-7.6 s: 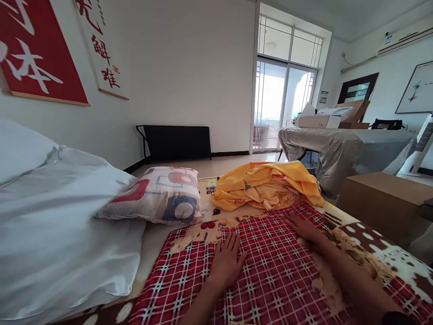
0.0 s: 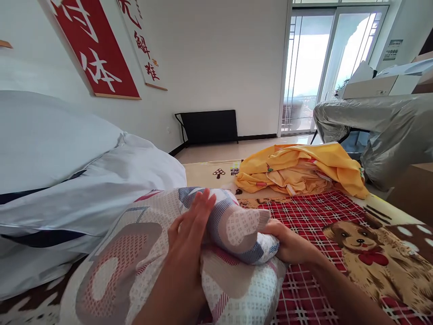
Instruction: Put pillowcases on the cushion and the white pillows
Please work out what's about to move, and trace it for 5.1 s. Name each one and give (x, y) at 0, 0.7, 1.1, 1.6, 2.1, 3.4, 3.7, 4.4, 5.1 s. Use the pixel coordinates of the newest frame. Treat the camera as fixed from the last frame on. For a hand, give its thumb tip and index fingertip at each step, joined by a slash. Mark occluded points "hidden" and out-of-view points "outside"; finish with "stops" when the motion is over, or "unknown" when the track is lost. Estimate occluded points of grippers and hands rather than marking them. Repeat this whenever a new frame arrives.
patterned cushion: (173, 260) (164, 258) (165, 256) (170, 254) (171, 252) (142, 244) (111, 253) (93, 260) (90, 265)
red plaid pillowcase with puppy print: (328, 257) (328, 257) (328, 257) (328, 257) (328, 257) (328, 257) (328, 257) (315, 261) (330, 270)
left hand: (214, 244)/(214, 200) (209, 231)/(218, 224) (218, 238)/(228, 235) (236, 261)/(240, 218) (223, 261)/(234, 208) (227, 217)/(228, 214) unknown
right hand: (267, 248)/(242, 243) (257, 320)/(249, 214) (240, 259)/(265, 194) (256, 227)/(252, 217) (260, 228)/(256, 224) (274, 238)/(267, 199) (255, 250)/(253, 193) (242, 254)/(250, 254) (261, 236)/(268, 241)

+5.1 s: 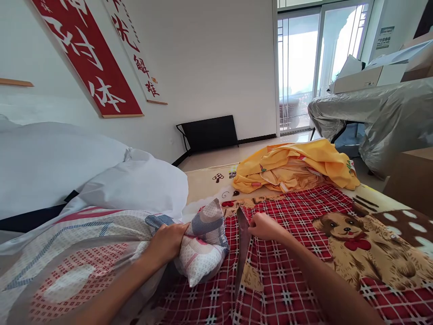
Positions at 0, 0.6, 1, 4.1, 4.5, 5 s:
patterned cushion: (105, 260) (136, 255) (142, 254) (175, 260) stops
red plaid pillowcase with puppy print: (311, 257) (319, 254) (320, 253) (332, 260) (325, 256) (321, 258)
left hand: (184, 235)/(192, 235) (211, 224)/(214, 223) (215, 228)/(217, 226) (260, 244)/(259, 230) (236, 258)/(241, 210) (246, 263)/(251, 250)
right hand: (251, 231)/(256, 235) (257, 233)/(257, 236) (252, 225)/(256, 229) (248, 207)/(244, 198) (241, 222)/(232, 211) (237, 229)/(227, 227)

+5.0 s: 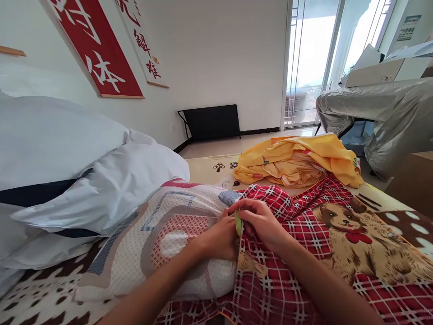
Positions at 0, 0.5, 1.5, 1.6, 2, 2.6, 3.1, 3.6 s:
patterned cushion: (170, 242) (173, 243) (178, 245) (179, 248) (178, 255) (183, 249) (189, 247) (190, 242)
red plaid pillowcase with puppy print: (325, 251) (323, 254) (323, 250) (321, 250) (327, 250) (329, 248) (333, 246) (332, 243)
right hand: (238, 217)/(228, 214) (231, 232)/(218, 234) (245, 201)/(240, 204) (240, 206)/(235, 210) (248, 194)/(255, 187) (258, 197)/(254, 194) (261, 187)/(257, 187) (255, 187)/(253, 191)

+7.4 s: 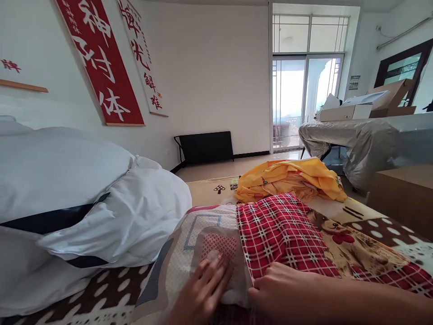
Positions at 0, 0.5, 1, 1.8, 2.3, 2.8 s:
patterned cushion: (206, 262) (206, 262) (209, 275) (214, 269) (209, 277) (214, 274)
red plaid pillowcase with puppy print: (318, 248) (322, 254) (327, 266) (324, 260) (313, 256) (324, 260)
left hand: (218, 283)/(234, 269) (238, 262)/(234, 283) (249, 308)/(249, 324) (236, 225)/(238, 225) (232, 226)/(238, 224) (230, 224)/(230, 230)
right hand: (262, 309)/(265, 304) (247, 321)/(249, 313) (239, 213)/(243, 209) (234, 209)/(238, 207) (223, 210)/(227, 210) (230, 218)/(230, 218)

